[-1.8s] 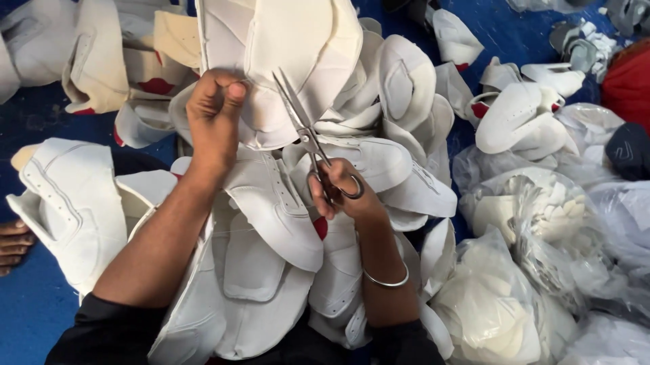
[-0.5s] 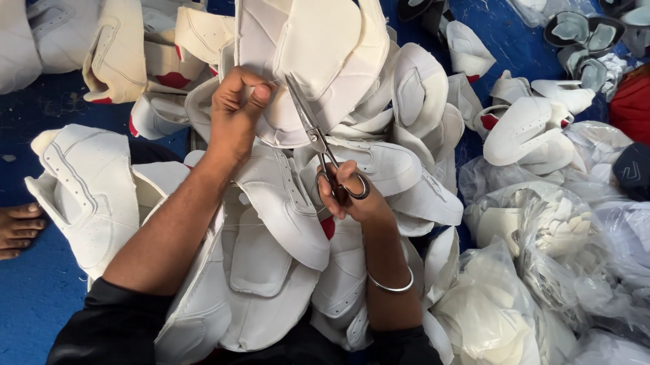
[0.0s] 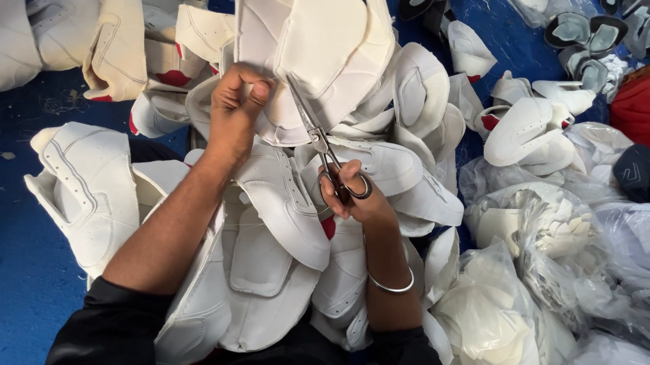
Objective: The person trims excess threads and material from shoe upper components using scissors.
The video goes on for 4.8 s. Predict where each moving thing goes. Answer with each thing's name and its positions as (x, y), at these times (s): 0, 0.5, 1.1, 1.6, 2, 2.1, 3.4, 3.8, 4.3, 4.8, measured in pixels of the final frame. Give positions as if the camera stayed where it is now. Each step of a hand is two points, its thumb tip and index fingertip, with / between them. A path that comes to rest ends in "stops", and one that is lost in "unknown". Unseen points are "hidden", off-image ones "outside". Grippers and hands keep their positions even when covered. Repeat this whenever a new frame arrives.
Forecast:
metal scissors: (318, 139) (321, 136) (324, 137) (320, 139) (325, 136) (319, 140) (416, 141) (416, 135) (410, 132) (338, 125)
white shoe upper with red heel patch: (313, 59) (317, 57) (313, 58) (313, 57) (313, 56) (312, 57) (355, 89) (347, 90) (279, 71) (248, 59)
left hand: (267, 83)/(265, 89) (270, 87)/(268, 92) (259, 82)/(259, 87) (261, 83)/(259, 87) (258, 81)/(257, 88) (259, 81)/(257, 86) (276, 96)/(276, 88) (270, 79)/(268, 61) (262, 91)/(264, 65) (273, 93)/(272, 81)
right hand: (355, 168)/(332, 193) (360, 170)/(334, 193) (349, 168)/(333, 190) (360, 165)/(331, 192) (360, 165)/(334, 188) (366, 166)/(330, 191) (349, 151)/(363, 135) (352, 154)/(357, 139) (362, 132)/(363, 130) (323, 150)/(354, 142)

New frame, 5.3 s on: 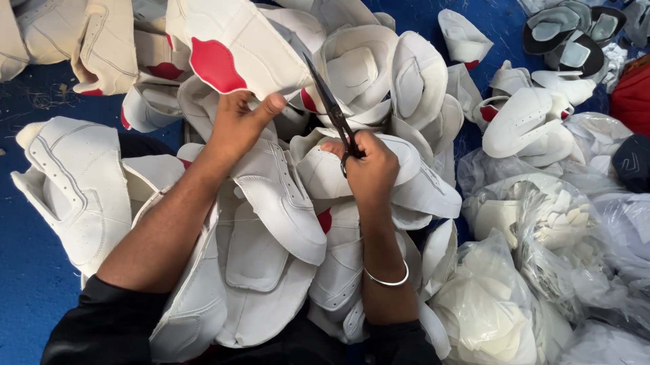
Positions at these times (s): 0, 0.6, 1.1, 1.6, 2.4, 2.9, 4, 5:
white shoe upper with red heel patch: (244, 49) (245, 45) (245, 45) (262, 52) (240, 41) (239, 40) (247, 46) (249, 46)
left hand: (282, 100)/(276, 101) (262, 77)/(251, 104) (267, 73)/(266, 94) (289, 95)/(280, 112) (254, 66)/(255, 98) (258, 68)/(266, 91) (267, 74)/(266, 100) (272, 80)/(270, 95)
right hand: (327, 141)/(352, 149) (324, 142)/(355, 151) (327, 140)/(363, 141) (329, 136)/(363, 145) (316, 147)/(350, 149) (316, 147)/(350, 149) (315, 137)/(348, 146) (327, 139)/(351, 149)

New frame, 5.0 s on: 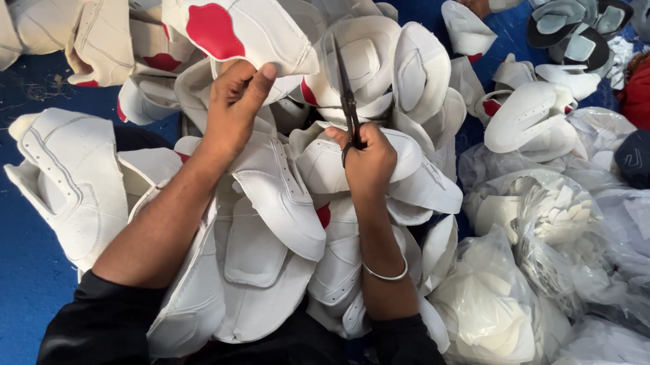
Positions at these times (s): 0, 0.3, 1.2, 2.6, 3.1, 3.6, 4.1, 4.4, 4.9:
metal scissors: (348, 103) (344, 107) (359, 107) (423, 117) (433, 116) (427, 113) (427, 111) (421, 119) (418, 134)
white shoe upper with red heel patch: (249, 35) (255, 36) (268, 45) (347, 90) (355, 91) (346, 93) (341, 137) (326, 168) hidden
left hand: (273, 71)/(271, 86) (276, 75)/(274, 91) (289, 95)/(287, 94) unknown
right hand: (329, 132)/(353, 143) (318, 133)/(360, 129) (330, 131)/(351, 140) (382, 138)/(377, 109) (394, 142)/(384, 112) (397, 137)/(383, 115) (400, 134)/(384, 128) (402, 126)/(389, 128) (405, 131)/(393, 138)

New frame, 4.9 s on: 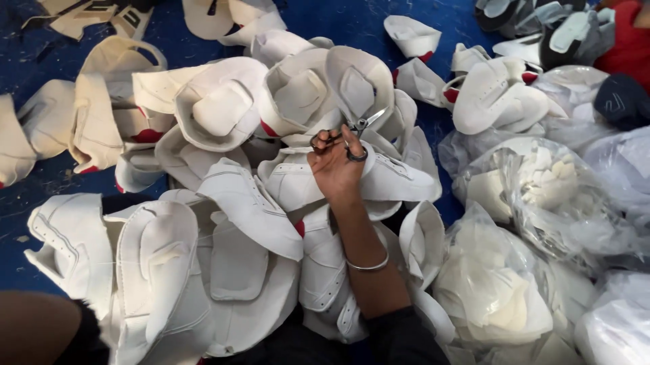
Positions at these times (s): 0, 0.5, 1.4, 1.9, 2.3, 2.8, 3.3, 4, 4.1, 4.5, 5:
metal scissors: (359, 127) (385, 126) (370, 129) (328, 127) (317, 109) (365, 105) (380, 109) (272, 137) (275, 130) (304, 110) (342, 113)
white shoe upper with red heel patch: (300, 93) (300, 93) (263, 98) (254, 179) (239, 157) (272, 144) (297, 111) (201, 45) (209, 45) (214, 34) (285, 91)
white shoe upper with padded tongue: (360, 86) (360, 86) (432, 3) hidden hidden hidden hidden hidden hidden hidden hidden
left hand: (289, 152)/(291, 101) (315, 62)/(336, 24) outside (255, 119)/(244, 91) (267, 132)/(271, 122) (241, 110)/(239, 71) (225, 123)/(240, 96) (187, 89)/(195, 84) (193, 90)/(200, 85) (185, 99)/(191, 79) (246, 143)/(260, 117)
right hand: (346, 128)/(338, 137) (370, 122)/(357, 127) (329, 143)/(331, 131) (312, 140)/(298, 147) (302, 133)/(291, 148) (333, 129)/(320, 131) (375, 118)/(357, 114) (325, 137)/(289, 185) (329, 132)/(291, 182) (340, 124)/(312, 150) (299, 140)/(296, 114)

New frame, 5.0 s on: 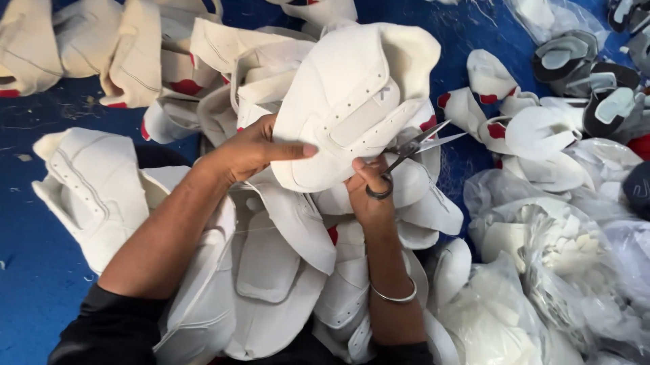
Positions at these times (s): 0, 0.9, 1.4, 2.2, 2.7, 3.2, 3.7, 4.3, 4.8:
metal scissors: (408, 149) (311, 138) (319, 135) (320, 138) (324, 139) (329, 136) (332, 131) (353, 129) (340, 129)
white shoe upper with red heel patch: (353, 106) (256, 61) (259, 65) (260, 68) (263, 68) (261, 70) (264, 71) (266, 71) (270, 76)
left hand: (308, 154)/(321, 126) (265, 88)/(264, 69) (277, 94)/(283, 86) (278, 93)/(282, 84) (283, 96)/(285, 95) (269, 89)/(274, 79) (273, 92)/(274, 79) (262, 89)/(270, 74) (264, 92)/(271, 76)
right hand: (359, 164)/(357, 133) (308, 180)/(328, 170) (317, 169)/(337, 160) (316, 173)/(338, 173) (313, 171)/(339, 169) (315, 170)/(348, 176) (318, 164)/(350, 164) (332, 155)/(353, 169) (325, 159)/(349, 166)

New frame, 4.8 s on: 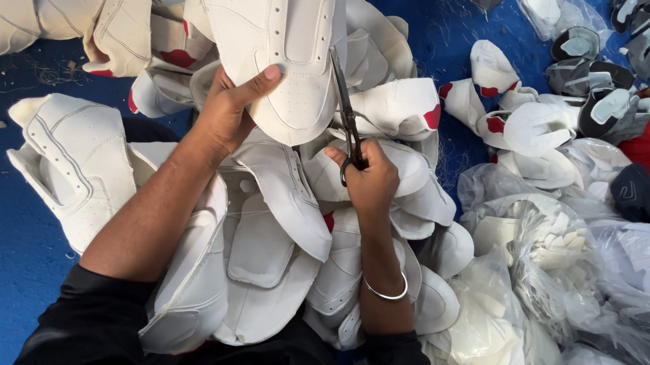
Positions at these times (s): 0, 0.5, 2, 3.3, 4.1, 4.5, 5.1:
metal scissors: (348, 119) (349, 120) (350, 120) (360, 115) (421, 139) (424, 147) (389, 156)
white shoe upper with red heel patch: (282, 56) (282, 58) (284, 58) (292, 61) (380, 90) (378, 84) (355, 82)
left hand: (275, 73)/(282, 55) (275, 72)/(283, 57) (274, 73)/(284, 57) (271, 74)/(287, 58) (319, 191)/(353, 157) (321, 121)/(319, 82) (314, 117)/(314, 111)
right hand: (329, 149)/(353, 158) (331, 149)/(354, 160) (330, 151)/(356, 164) (341, 146)/(356, 159) (355, 155)/(369, 127) (362, 159)/(378, 125) (328, 165)/(345, 131)

